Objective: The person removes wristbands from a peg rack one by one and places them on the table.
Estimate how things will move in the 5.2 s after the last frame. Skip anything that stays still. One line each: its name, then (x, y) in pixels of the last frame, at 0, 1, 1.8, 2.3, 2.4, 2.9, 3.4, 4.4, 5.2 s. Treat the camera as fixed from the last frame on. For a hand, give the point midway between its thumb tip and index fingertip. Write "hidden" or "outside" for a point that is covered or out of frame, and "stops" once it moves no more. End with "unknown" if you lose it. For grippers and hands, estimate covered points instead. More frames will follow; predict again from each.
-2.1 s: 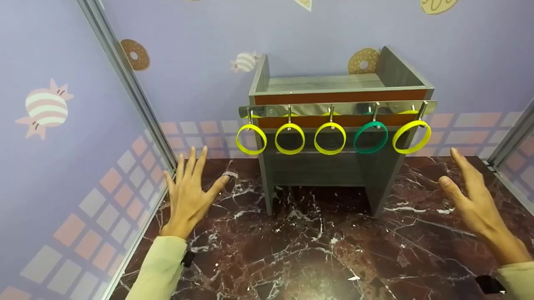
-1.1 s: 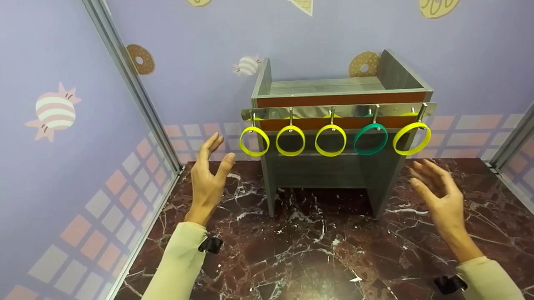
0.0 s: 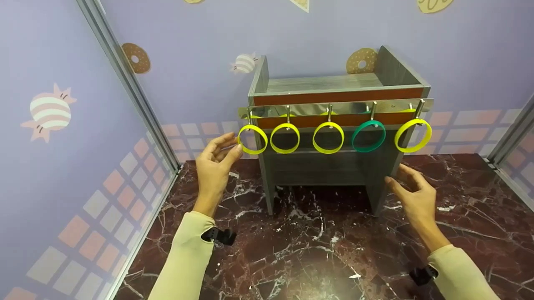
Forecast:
yellow wristband: (252, 140) (251, 140) (255, 142) (248, 152) (246, 156) (242, 172) (243, 187) (248, 207) (250, 216)
left hand: (235, 138) (237, 137) (237, 133) (229, 145) (228, 149) (225, 167) (227, 182) (234, 201) (238, 210)

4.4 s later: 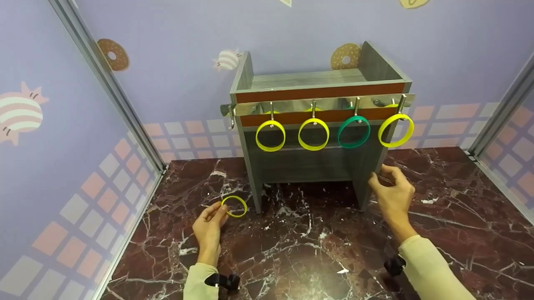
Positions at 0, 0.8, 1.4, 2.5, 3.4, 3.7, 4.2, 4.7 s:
yellow wristband: (234, 207) (237, 215) stops
left hand: (221, 201) (225, 209) (225, 212) (234, 186) (245, 159) (249, 152) (254, 146) (260, 140)

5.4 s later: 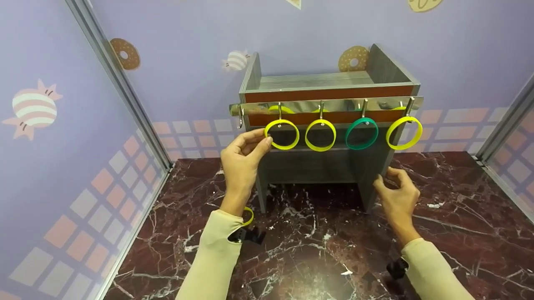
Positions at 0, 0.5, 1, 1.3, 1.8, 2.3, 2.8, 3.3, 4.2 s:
yellow wristband: (282, 134) (277, 128) (261, 139) (249, 152) (231, 176) (223, 192) (219, 202) (217, 210) (219, 217)
left hand: (266, 133) (259, 129) (244, 140) (232, 153) (217, 177) (210, 192) (207, 201) (205, 208) (207, 216)

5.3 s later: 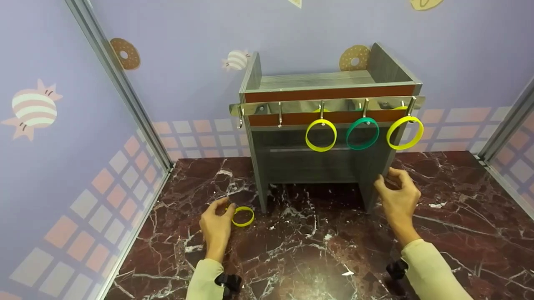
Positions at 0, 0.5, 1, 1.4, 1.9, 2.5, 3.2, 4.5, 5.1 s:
left hand: (228, 197) (245, 180) (255, 170) (257, 166) (256, 165) (257, 168) stops
right hand: (379, 170) (379, 170) (379, 170) (379, 171) (380, 171) (379, 170) (381, 167) (410, 138) (413, 134)

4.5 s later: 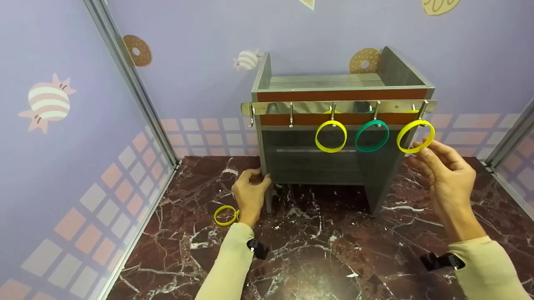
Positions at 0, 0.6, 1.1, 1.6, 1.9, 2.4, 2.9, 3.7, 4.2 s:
yellow wristband: (416, 137) (414, 135) (420, 134) (432, 145) (434, 156) (421, 179) (410, 198) (395, 215) (392, 219)
right hand: (420, 141) (423, 138) (434, 134) (447, 144) (448, 155) (434, 177) (420, 196) (403, 210) (398, 216)

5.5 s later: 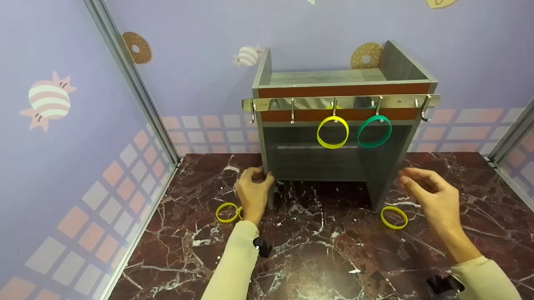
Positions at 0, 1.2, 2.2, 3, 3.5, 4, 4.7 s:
green wristband: (375, 132) (374, 132) (382, 126) (399, 138) (407, 153) (420, 167) (429, 189)
right hand: (400, 173) (377, 139) (391, 131) (408, 142) (416, 158) (428, 172) (435, 192)

